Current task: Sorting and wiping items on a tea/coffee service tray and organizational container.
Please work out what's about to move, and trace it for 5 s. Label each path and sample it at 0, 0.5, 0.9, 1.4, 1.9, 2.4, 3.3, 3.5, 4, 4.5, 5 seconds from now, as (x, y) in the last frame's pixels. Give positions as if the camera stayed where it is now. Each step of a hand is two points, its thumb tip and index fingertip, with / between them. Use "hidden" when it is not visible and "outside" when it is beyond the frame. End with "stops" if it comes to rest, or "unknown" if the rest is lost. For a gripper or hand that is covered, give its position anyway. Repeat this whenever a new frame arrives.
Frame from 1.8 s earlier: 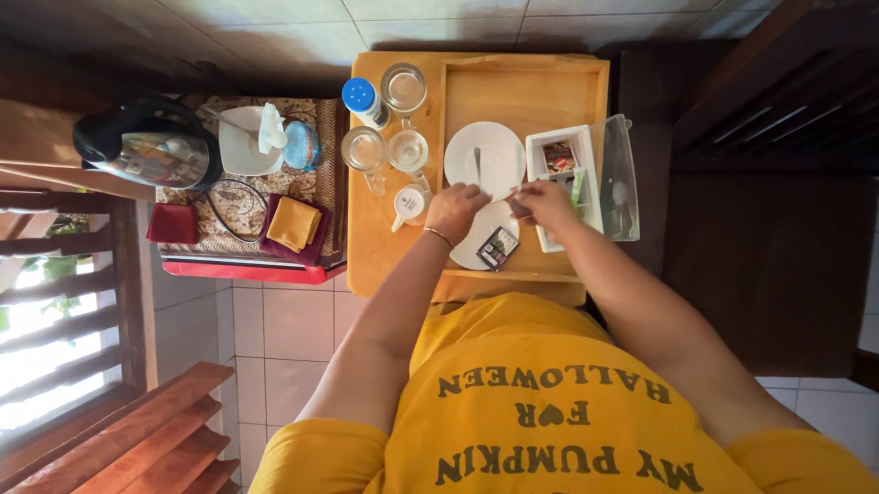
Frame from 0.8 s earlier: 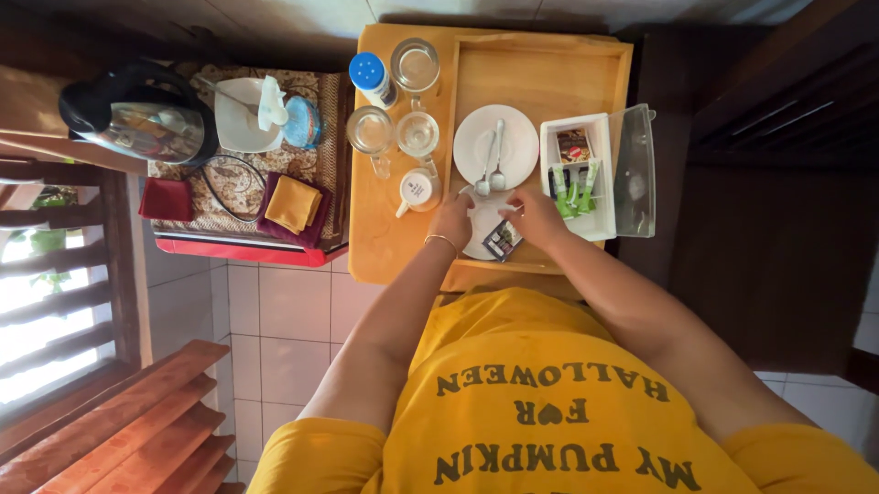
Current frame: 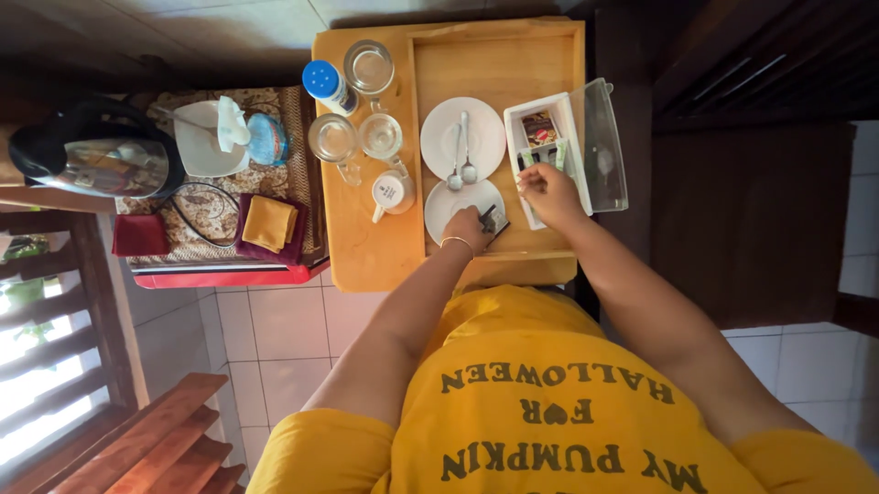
larger white saucer: (463, 139) (463, 139) (463, 139) (463, 139) (463, 139) (463, 139) (464, 160) (472, 165) (508, 150) (512, 156) (492, 151)
smaller white saucer: (460, 209) (460, 209) (460, 209) (460, 209) (460, 209) (460, 209) (460, 209) (460, 209) (465, 216) (453, 217) (367, 254)
pair of metal teaspoons: (461, 154) (461, 154) (461, 154) (461, 154) (461, 154) (461, 154) (469, 168) (474, 172) (507, 157) (513, 165) (491, 164)
black sachet with white label: (493, 221) (511, 223) (508, 232) stops
left hand: (492, 236)/(477, 220) (500, 237)/(492, 221) (445, 208)/(437, 192) (459, 196)/(454, 186) (437, 201)/(439, 181) (441, 173)/(423, 168) (439, 183)/(435, 187) (445, 189)/(444, 188) (444, 192)/(445, 184) (445, 187)/(438, 186) (356, 208)/(355, 199)
right hand: (521, 187)/(521, 178) (556, 177)/(557, 162) (489, 203)/(494, 184) (470, 210)/(471, 180) (482, 221)/(485, 196) (482, 223)/(489, 195) (504, 182)/(505, 173) (501, 179)/(503, 169) (537, 167)/(538, 157) (542, 172)/(542, 164) (524, 161)/(521, 152)

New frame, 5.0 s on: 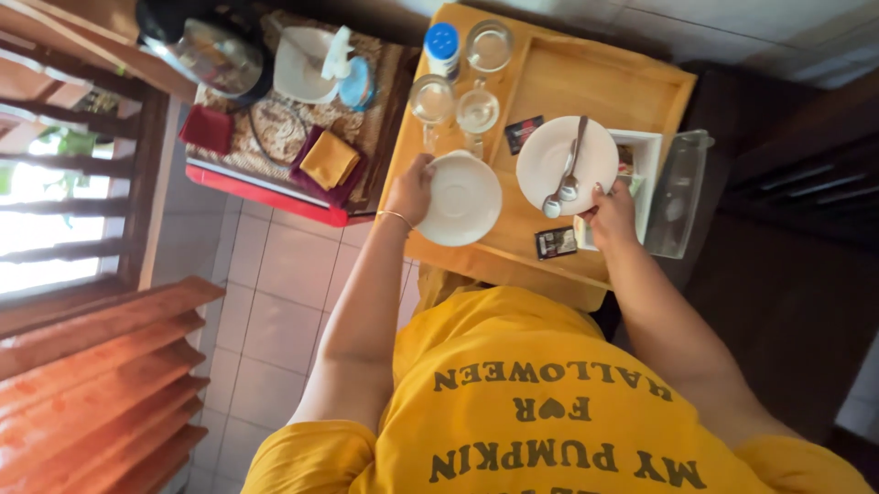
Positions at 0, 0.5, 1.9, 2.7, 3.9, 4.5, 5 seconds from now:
larger white saucer: (567, 165) (537, 176) (483, 195) (425, 229) (421, 225) stops
smaller white saucer: (456, 199) (416, 234) (421, 226) (409, 238) hidden hidden hidden
pair of metal teaspoons: (567, 174) (538, 182) (481, 203) (425, 235) (422, 231) (422, 230) (420, 223)
left hand: (431, 168)/(432, 160) (392, 211)/(393, 200) (396, 224)/(389, 215) (395, 225)/(390, 213) (398, 226)/(391, 208) (395, 215)/(397, 200) (394, 213)/(385, 189)
right hand: (596, 184)/(595, 174) (563, 191)/(564, 181) (509, 212)/(513, 204) (452, 235)/(458, 229) (432, 231)/(446, 227) (428, 234)/(463, 218) (442, 223)/(454, 216)

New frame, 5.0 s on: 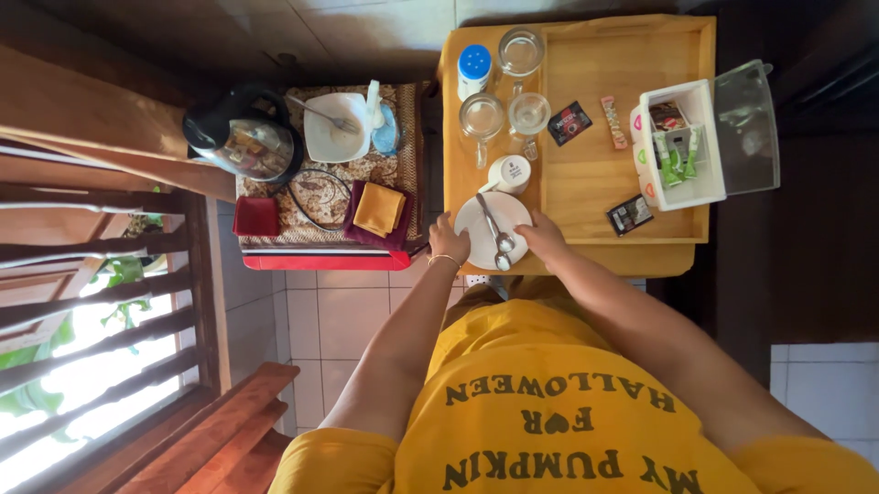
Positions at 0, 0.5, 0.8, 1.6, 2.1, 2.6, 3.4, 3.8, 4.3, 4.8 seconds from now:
pair of metal teaspoons: (496, 233) (516, 218) stops
green stick sachet: (666, 159) (666, 159) (666, 159) (693, 158) (633, 130) (687, 126) stops
green stick sachet: (677, 163) (677, 163) (677, 163) hidden hidden (721, 123) (733, 128) (723, 116) (638, 137) (648, 121)
left hand: (466, 233)/(448, 214) (549, 193)/(549, 169) (611, 187)/(617, 167) (663, 159)/(659, 155) (597, 159)/(585, 156) (690, 162)/(693, 126) (619, 150)/(610, 137) (668, 141)/(654, 139) (593, 166)/(577, 156) (629, 217)/(620, 193)
right hand: (516, 227)/(521, 217) (624, 197)/(629, 186) (689, 190)/(695, 179) (720, 160)/(720, 147) (685, 174)/(680, 154) (705, 148)/(696, 146) (687, 163)/(687, 162) (684, 153)/(689, 144) (660, 169)/(670, 157) (648, 191)/(654, 174)

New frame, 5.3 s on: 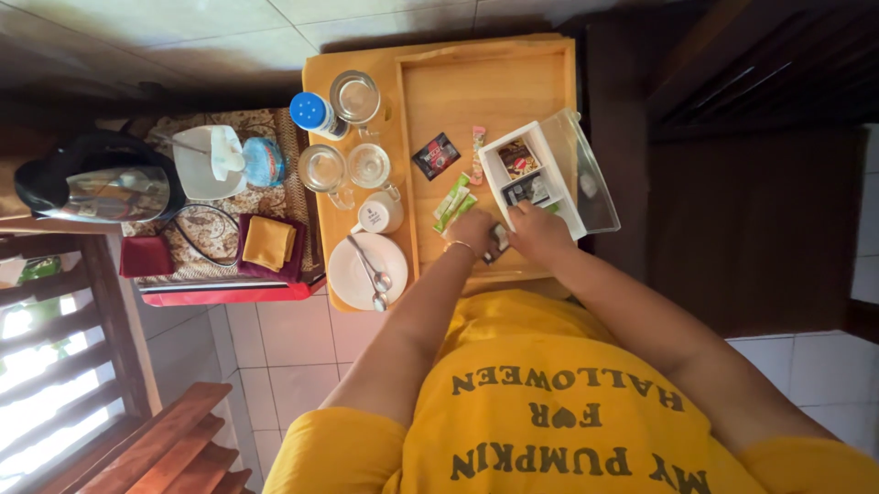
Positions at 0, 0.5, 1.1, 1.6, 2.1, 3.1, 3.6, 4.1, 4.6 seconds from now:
white compartment container with clear lid: (532, 184) (519, 194) (524, 211) (520, 212) (519, 212) (520, 208) (518, 210) (525, 213) (525, 213)
black sachet with white label: (494, 243) (452, 213) (437, 244) stops
brown and red printed sachet: (518, 159) (491, 173) hidden hidden (437, 208) (438, 215) stops
black printed sachet: (526, 191) (514, 197) (517, 209) (515, 209) (512, 212) (523, 206) (494, 207) (463, 208) (428, 210)
left hand: (493, 246)/(492, 230) (437, 191)/(428, 183) (485, 211)/(488, 207) (491, 214)/(487, 212) (430, 198)/(425, 191) (525, 215)/(519, 209) (509, 210)/(513, 207) (454, 206)/(443, 185) (465, 223)/(464, 198)
right hand: (509, 236)/(513, 221) (519, 235)/(515, 230) (539, 245)/(528, 233) (507, 238)/(509, 223) (521, 211)/(521, 204) (554, 209)/(556, 200) (551, 211)/(551, 199) (542, 204)/(545, 181) (538, 193)/(541, 190)

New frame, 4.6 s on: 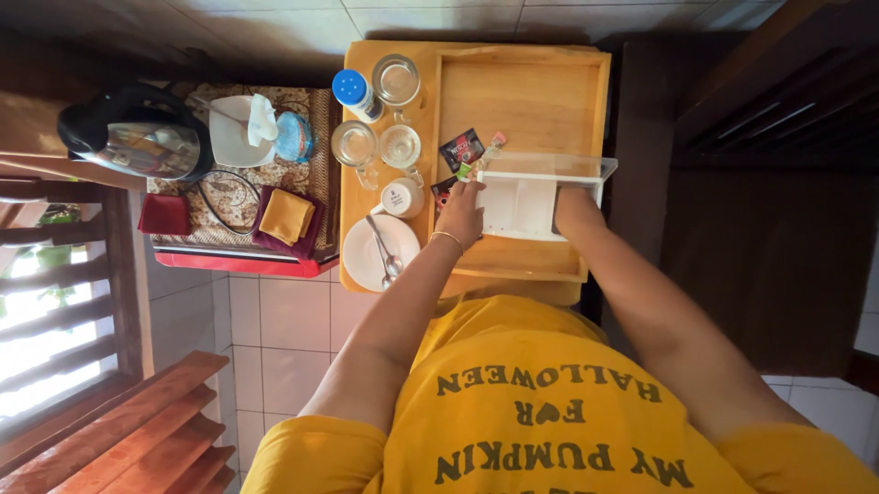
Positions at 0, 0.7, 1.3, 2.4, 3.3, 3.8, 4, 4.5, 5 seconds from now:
green stick sachet: hidden (493, 204) (457, 244) stops
yellow cloth: (286, 215) (286, 215) (286, 215) (287, 219) (223, 199) (365, 220) (436, 216) (535, 259) (617, 213)
left hand: (480, 211)/(483, 186) (453, 205)/(454, 197) (353, 248)/(350, 240) (272, 241)/(276, 227) (234, 260)/(241, 249) (337, 232)/(352, 210) (413, 236)/(420, 219) (506, 249)/(504, 257) (490, 187)/(475, 163)
right hand: (554, 192)/(557, 191) (491, 202)/(498, 197) (421, 233)/(426, 227) (303, 228)/(308, 207) (272, 214)/(269, 198) (389, 251)/(390, 208) (460, 242)/(459, 215) (597, 229)/(561, 217) (626, 219)/(643, 202)

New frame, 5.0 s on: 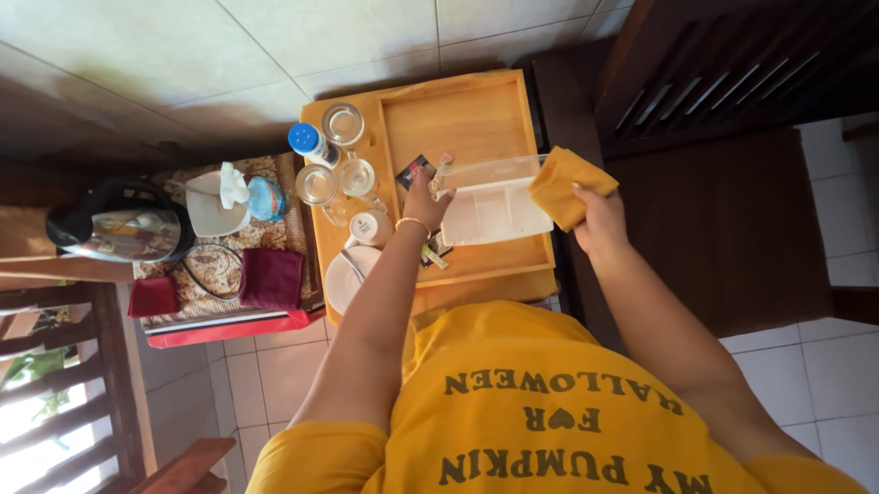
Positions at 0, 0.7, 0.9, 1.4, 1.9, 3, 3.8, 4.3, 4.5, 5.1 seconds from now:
white compartment container with clear lid: (496, 210) (502, 185) (482, 176) (476, 180) (472, 164) (435, 144) (146, 340) outside outside (92, 473)
yellow cloth: (569, 185) (577, 157) (557, 139) (441, 214) (446, 216) (407, 190) (150, 411) outside outside (132, 467)
left hand: (453, 190)/(435, 173) (440, 162)/(426, 155) (412, 171)/(421, 157) (428, 164)/(426, 158) (428, 159)/(413, 145) (375, 167)/(360, 152) (104, 393)/(67, 386) outside outside outside
right hand: (576, 186)/(588, 170) (553, 163)/(558, 148) (551, 140)/(538, 134) (457, 212)/(437, 204) (467, 206)/(467, 200) (399, 170)/(387, 171) (182, 394)/(176, 394) outside outside (101, 457)/(88, 447)

